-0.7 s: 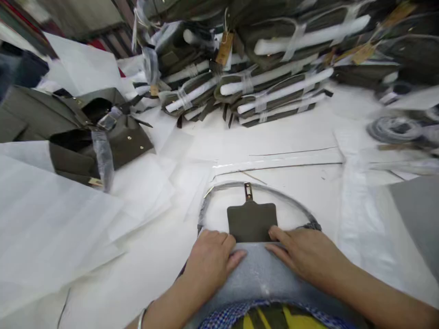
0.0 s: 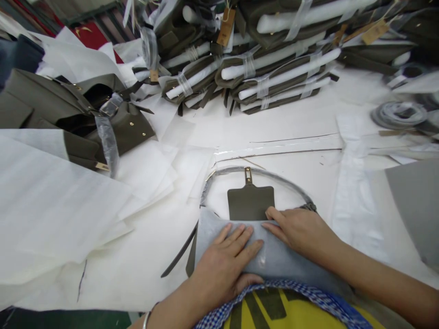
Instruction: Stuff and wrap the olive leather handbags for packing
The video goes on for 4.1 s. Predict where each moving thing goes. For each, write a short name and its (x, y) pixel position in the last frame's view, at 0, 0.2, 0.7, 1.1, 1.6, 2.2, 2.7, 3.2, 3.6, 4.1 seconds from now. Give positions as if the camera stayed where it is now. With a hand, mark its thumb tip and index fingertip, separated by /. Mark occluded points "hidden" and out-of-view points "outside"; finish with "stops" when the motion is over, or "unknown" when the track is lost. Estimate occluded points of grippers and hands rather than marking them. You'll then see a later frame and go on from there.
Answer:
olive leather handbag: (255, 236) (257, 244) (256, 250) (256, 253) (256, 255) (255, 257) (260, 253) (257, 266) stops
thin translucent wrapping sheet: (264, 253) (271, 266) (264, 275) (265, 282) (268, 283) (264, 294) (268, 295) (270, 297) (277, 300) (273, 297)
left hand: (262, 285)/(262, 244) (263, 290)/(263, 247) (264, 294)/(261, 248) (264, 296)/(261, 249) (262, 295)/(264, 252) (262, 315)/(264, 257) unknown
right hand: (264, 225)/(274, 221) (267, 227)/(269, 216) (280, 281)/(263, 272) (283, 287)/(262, 277) (277, 264)/(264, 259) (279, 312)/(263, 298) (254, 195)/(247, 175) (279, 276)/(255, 275) (277, 269)/(254, 267) (264, 282)/(258, 277)

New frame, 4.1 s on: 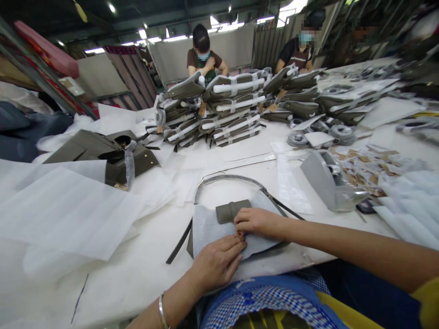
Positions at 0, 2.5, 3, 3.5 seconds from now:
olive leather handbag: (235, 227) (268, 212) (251, 216) (236, 220)
thin translucent wrapping sheet: (248, 241) (276, 220) (252, 224) (230, 228)
right hand: (241, 233)/(239, 235) (288, 245)/(282, 230) outside outside

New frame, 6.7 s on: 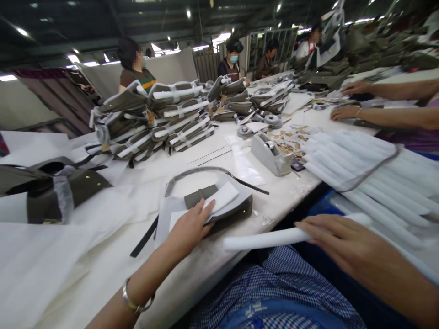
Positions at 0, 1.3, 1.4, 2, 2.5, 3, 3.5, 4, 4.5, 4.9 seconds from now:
olive leather handbag: (206, 208) (202, 208) (202, 208) (200, 211) (198, 214) (192, 208) (191, 207) (191, 207) stops
thin translucent wrapping sheet: (202, 218) (202, 221) (201, 219) (193, 220) (185, 221) (161, 226) (159, 223) (157, 223) (159, 221) (160, 217)
flat white foam pad: (204, 207) (206, 211) (206, 211) (201, 212) (196, 212) (174, 216) (173, 213) (173, 210) (175, 208) (176, 206)
white foam tube: (292, 236) hidden hidden hidden (234, 207) (208, 199) (206, 197) (206, 199) (209, 197) (210, 195)
clear plastic strip: hidden hidden hidden hidden hidden hidden hidden (248, 169) (246, 177) (242, 177)
left hand: (209, 221)/(212, 202) (214, 217)/(217, 207) (215, 214)/(216, 207) unknown
right hand: (314, 239)/(301, 225) (238, 209)/(222, 209) (237, 210)/(222, 210) unknown

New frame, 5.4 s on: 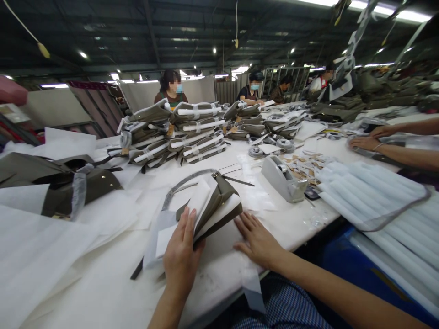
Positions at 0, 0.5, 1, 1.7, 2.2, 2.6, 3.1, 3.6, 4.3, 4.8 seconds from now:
olive leather handbag: (200, 218) (203, 224) (200, 235) (208, 229) (208, 231) (213, 231) (212, 230) (212, 229) (213, 225) (212, 225)
thin translucent wrapping sheet: (167, 227) (171, 227) (163, 242) (170, 245) (170, 249) (174, 247) (173, 243) (172, 241) (172, 236) (172, 236)
flat white foam pad: (187, 218) (199, 219) (201, 233) (209, 229) (214, 230) (217, 232) (216, 231) (215, 229) (214, 225) (215, 225)
white foam tube: (221, 212) (233, 221) (146, 292) (156, 277) (157, 281) (160, 274) (157, 272) hidden hidden hidden
clear plastic strip: (250, 274) (243, 272) (244, 276) (244, 276) (244, 276) (233, 199) (231, 197) (228, 190) (233, 197) (231, 203)
left hand: (195, 235)/(193, 211) (198, 242)/(209, 216) (206, 248)/(218, 229) (226, 245)/(226, 229) (229, 247)/(232, 229) (232, 250)/(235, 234) (230, 249)/(233, 232) (226, 249)/(233, 230) (216, 244)/(230, 225) (224, 245)/(231, 226)
right hand: (234, 245)/(235, 218) (230, 243)/(229, 242) (241, 231)/(220, 226) (246, 238)/(231, 226) (222, 195)/(221, 191) (224, 194)/(230, 190) (224, 192)/(227, 190) (222, 177)/(223, 180) (233, 183)/(231, 172) (224, 198)/(231, 202)

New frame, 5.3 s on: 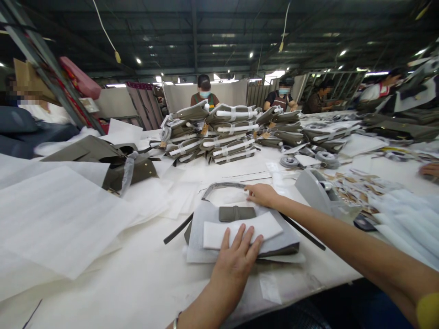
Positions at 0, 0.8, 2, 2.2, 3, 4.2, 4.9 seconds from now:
clear plastic strip: (255, 201) (270, 222) (270, 235) (268, 232) (265, 225) stops
left hand: (252, 254)/(260, 237) (237, 250)/(259, 234) (255, 263)/(268, 234) (265, 256)/(269, 235) (260, 249)/(267, 236) stops
right hand: (248, 198)/(246, 192) (271, 217)/(264, 217) (278, 258)/(268, 245) (280, 264)/(270, 246) (250, 212)/(256, 215) (275, 270)/(269, 268) (287, 282)/(276, 279)

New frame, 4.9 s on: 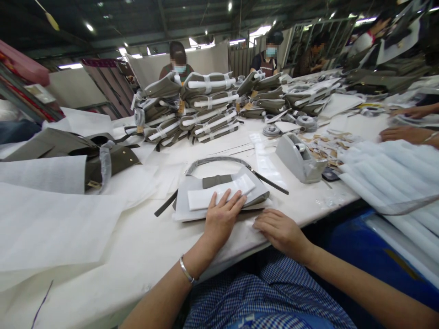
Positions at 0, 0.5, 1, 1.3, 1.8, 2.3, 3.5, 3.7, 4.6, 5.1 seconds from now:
right hand: (262, 229)/(253, 229) (260, 225)/(250, 225) (244, 191)/(244, 191) (244, 192)/(244, 194) (245, 193)/(245, 193) (244, 192)/(244, 192) (309, 136)/(312, 140) (321, 143)/(323, 146) (334, 179)/(335, 182) (351, 199)/(342, 196)

